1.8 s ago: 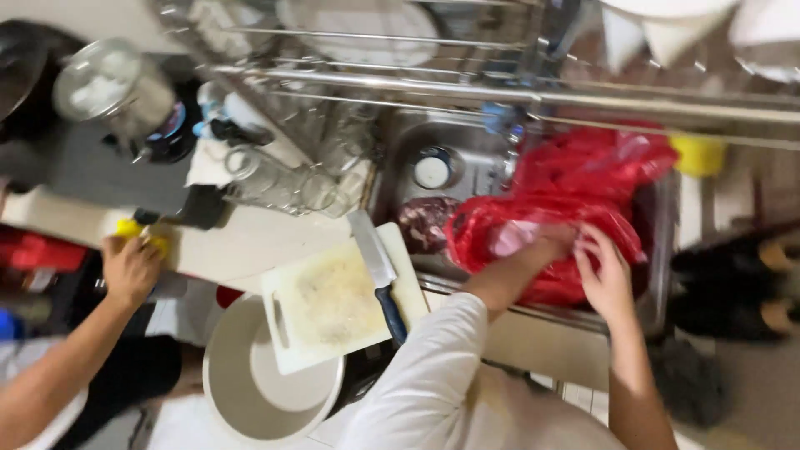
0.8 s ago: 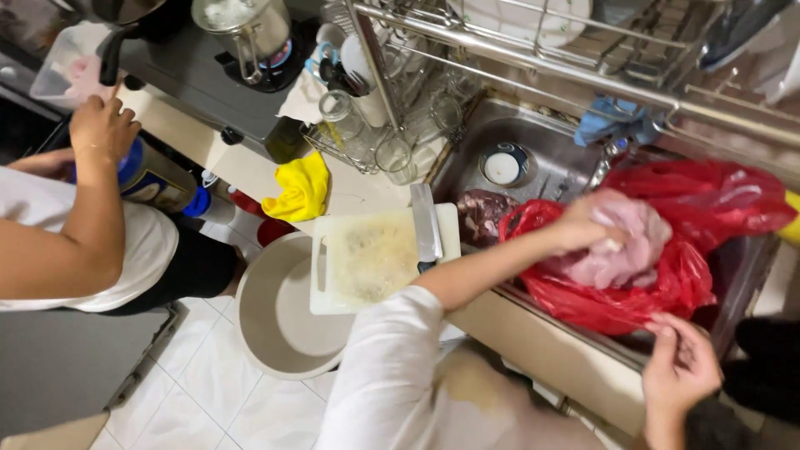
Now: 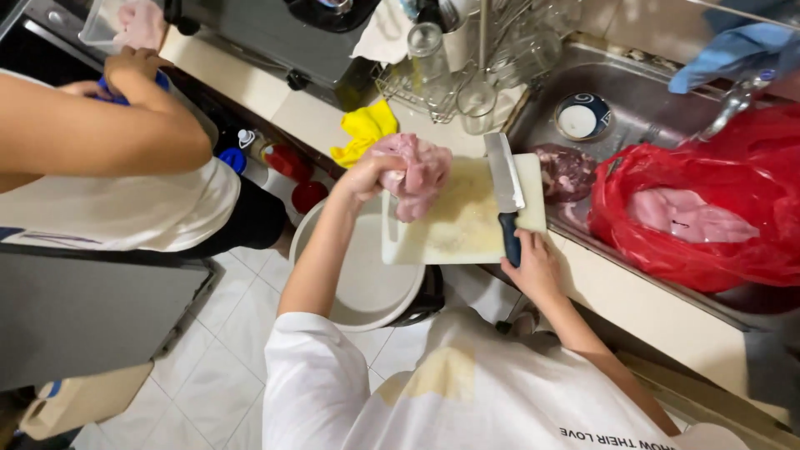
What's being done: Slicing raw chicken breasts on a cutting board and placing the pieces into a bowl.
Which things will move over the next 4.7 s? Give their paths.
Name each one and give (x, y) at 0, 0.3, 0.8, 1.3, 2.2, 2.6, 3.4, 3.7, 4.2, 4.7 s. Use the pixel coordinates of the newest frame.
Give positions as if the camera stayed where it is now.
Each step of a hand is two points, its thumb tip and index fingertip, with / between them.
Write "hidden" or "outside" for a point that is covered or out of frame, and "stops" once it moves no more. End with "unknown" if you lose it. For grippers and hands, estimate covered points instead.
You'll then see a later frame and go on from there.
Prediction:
black-handled kitchen knife: (506, 198) (511, 202) (527, 207) (532, 206) (569, 197) (477, 208) (414, 209) (413, 202) (432, 270) (480, 261)
raw chicken breast: (415, 172) (385, 170) (483, 200) (484, 204) (501, 197) (491, 188) (474, 192) (473, 188) (473, 194) (477, 196)
raw chicken breast: hidden hidden (439, 219) (438, 226) (470, 150) (434, 186) (432, 183) (436, 185) (439, 169) (431, 189)
left hand: (417, 160)/(414, 138) (406, 158)/(388, 138) (467, 205)/(488, 176) (457, 214)/(495, 200) (493, 169)/(472, 152) (447, 187)/(427, 185) (440, 191)/(427, 180) (441, 197)/(429, 182) (447, 182)/(432, 169) (445, 225)/(430, 220)
right hand: (505, 260)/(517, 236) (529, 262)/(545, 240) (532, 265)/(547, 240) (530, 265)/(548, 244) (549, 260)/(566, 245) (496, 269)/(497, 251) (433, 272)/(435, 231) (431, 255)/(435, 219) (452, 341)/(457, 303) (510, 318)/(513, 288)

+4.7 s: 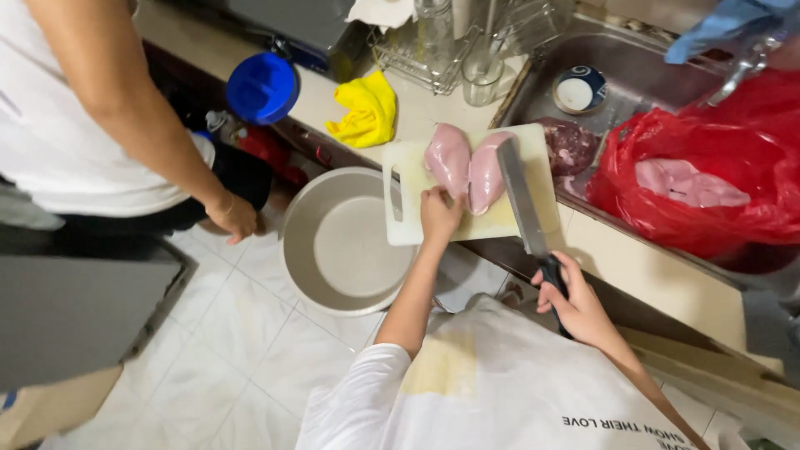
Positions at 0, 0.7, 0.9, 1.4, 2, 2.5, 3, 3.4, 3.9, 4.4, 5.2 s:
black-handled kitchen knife: (529, 222) (499, 196) (492, 201) (480, 209) (510, 201) (489, 214) (494, 241) (520, 256) (485, 216) (484, 214) (450, 196)
left hand: (463, 195)/(446, 192) (470, 194)/(457, 194) (470, 204)/(463, 207) (465, 210)/(462, 213) (460, 193)/(451, 192) (456, 207)/(451, 204) (455, 211)/(449, 211) (452, 216)/(448, 216) (450, 193)/(439, 192) (451, 194)/(443, 188) (440, 198)/(432, 191)
right hand: (547, 284)/(549, 253) (537, 249)/(530, 221) (534, 248)/(524, 221) (519, 251)/(500, 223) (543, 253)/(533, 219) (520, 262)/(508, 229) (524, 293)/(517, 260) (554, 314)/(544, 278) (517, 272)/(507, 239) (514, 267)/(505, 237) (478, 238)/(466, 214)

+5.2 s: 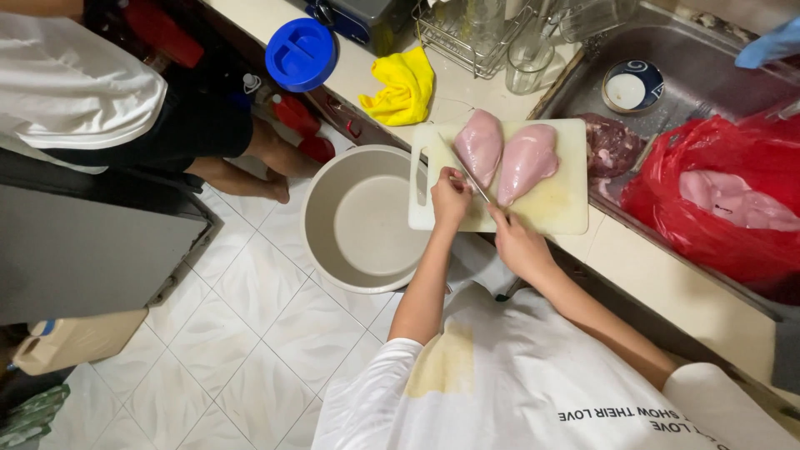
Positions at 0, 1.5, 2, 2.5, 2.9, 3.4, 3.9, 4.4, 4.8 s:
black-handled kitchen knife: (478, 188) (490, 207) (498, 201) (605, 224) (649, 205) (635, 206) (586, 176) (586, 165) (587, 166)
raw chicken breast: (528, 160) (528, 160) (528, 160) (539, 153) (517, 148) (560, 154) (540, 172) stops
left hand: (467, 188)/(460, 179) (443, 202)/(446, 197) (642, 179)/(626, 184) (576, 149)/(567, 136) (529, 162)/(529, 149) (590, 152)/(572, 140) (548, 166)/(538, 151) (557, 166)/(547, 154) (559, 165)/(555, 159)
right hand: (501, 234)/(492, 208) (522, 263)/(510, 233) (538, 282)/(533, 258) (604, 294)/(617, 265) (645, 273)/(658, 245) (631, 268)/(648, 240) (590, 241)/(598, 213) (593, 224)/(600, 197) (596, 227)/(606, 198)

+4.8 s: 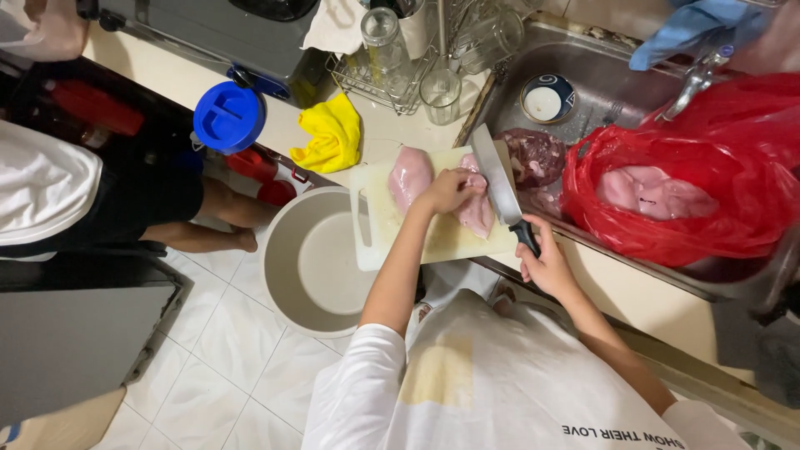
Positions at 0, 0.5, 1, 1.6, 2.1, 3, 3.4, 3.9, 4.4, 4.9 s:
black-handled kitchen knife: (502, 190) (479, 172) (469, 164) (468, 190) (491, 245) (485, 210) (462, 183) (494, 276) (478, 230) (445, 188)
raw chicken breast: (475, 198) (467, 201) (468, 202) (468, 194) (463, 189) (466, 197) (469, 182) (472, 190) (466, 196) (467, 186)
left hand: (482, 190)/(479, 182) (459, 177)/(465, 175) (462, 178)/(467, 173) (459, 174)/(462, 171) (456, 180)/(460, 179) (460, 199)/(442, 184) (458, 198)/(450, 183) (451, 201)/(443, 186) (454, 201)/(437, 191) (447, 199)/(438, 190)
right hand: (522, 247)/(526, 217) (502, 230)/(501, 203) (490, 221)/(490, 190) (490, 241)/(490, 213) (508, 303)/(512, 271) (501, 268)/(506, 238) (474, 238)/(474, 210) (514, 341)/(516, 309) (489, 291)/(494, 262) (459, 249)/(459, 224)

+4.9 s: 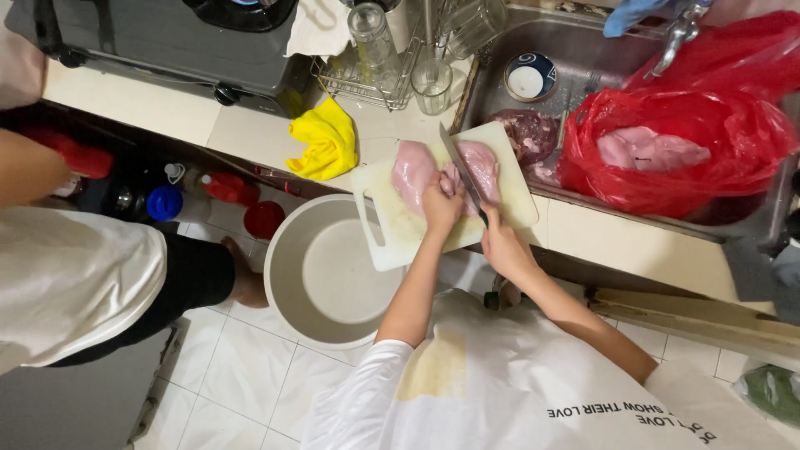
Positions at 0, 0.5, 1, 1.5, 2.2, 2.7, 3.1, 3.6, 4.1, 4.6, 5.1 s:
black-handled kitchen knife: (464, 175) (519, 265) (550, 254) (602, 226) (582, 203) (557, 164) (533, 161) (520, 161) (495, 161) (520, 206) (540, 270)
raw chicken breast: (478, 172) (481, 178) (481, 178) (498, 177) (492, 181) (494, 179) (488, 171) (483, 177) (476, 188) (476, 191) (480, 202)
small raw chicken piece: hidden (439, 188) (413, 230) (385, 276) stops
left hand: (460, 188)/(449, 181) (447, 183)/(438, 182) (386, 232)/(365, 223) (511, 169)/(480, 159) (535, 184)/(493, 173) (522, 175)/(515, 146) (508, 172)/(497, 143) (502, 168)/(486, 140) (491, 169)/(474, 144) (490, 171)/(478, 146) (490, 183)/(466, 160)
right hand: (487, 233)/(483, 208) (532, 305)/(529, 272) (581, 311)/(580, 279) (626, 303)/(633, 265) (623, 253)/(615, 227) (594, 208)/(592, 187) (575, 194)/(571, 178) (565, 194)/(559, 176) (541, 182)/(533, 164) (553, 241)/(549, 218) (577, 317)/(575, 291)

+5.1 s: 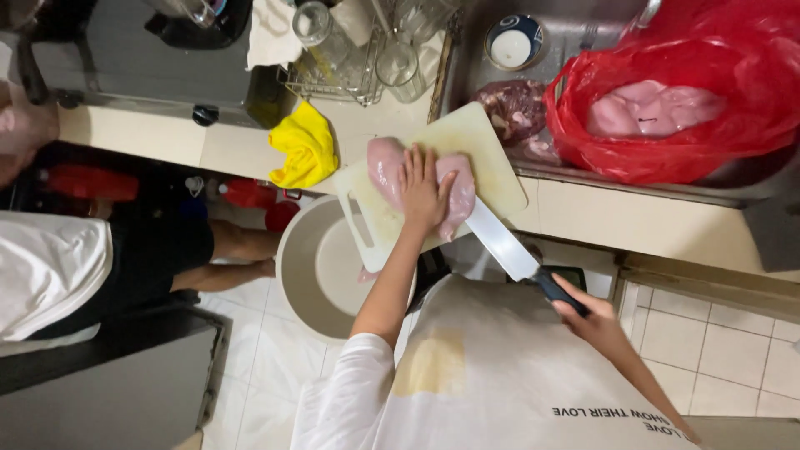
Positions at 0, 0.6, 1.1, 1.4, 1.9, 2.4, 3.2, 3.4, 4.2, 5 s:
black-handled kitchen knife: (516, 259) (516, 246) (532, 245) (558, 211) (483, 175) (458, 167) (462, 204) (453, 201) (480, 277) (473, 188)
raw chicken breast: (455, 191) (449, 186) (449, 181) (447, 188) (442, 186) (440, 191) (438, 185) (437, 182) (430, 180) (428, 177)
raw chicken breast: (386, 169) (376, 154) (376, 171) stops
left hand: (456, 174)/(431, 151) (382, 173)/(381, 136) (462, 169)/(446, 155) (437, 182)/(425, 169) (430, 162)/(426, 164) (431, 167)/(424, 169) (417, 176)/(415, 175) (417, 177)/(414, 176) (403, 161)/(399, 164) (413, 185)/(396, 179)
right hand: (557, 306)/(554, 279) (557, 293)/(558, 272) (585, 288)/(578, 259) (610, 268)/(606, 239) (521, 231)/(518, 198) (493, 221)/(489, 190) (499, 261)/(493, 230) (484, 259)/(480, 229) (515, 336)/(509, 293) (504, 255)/(503, 216)

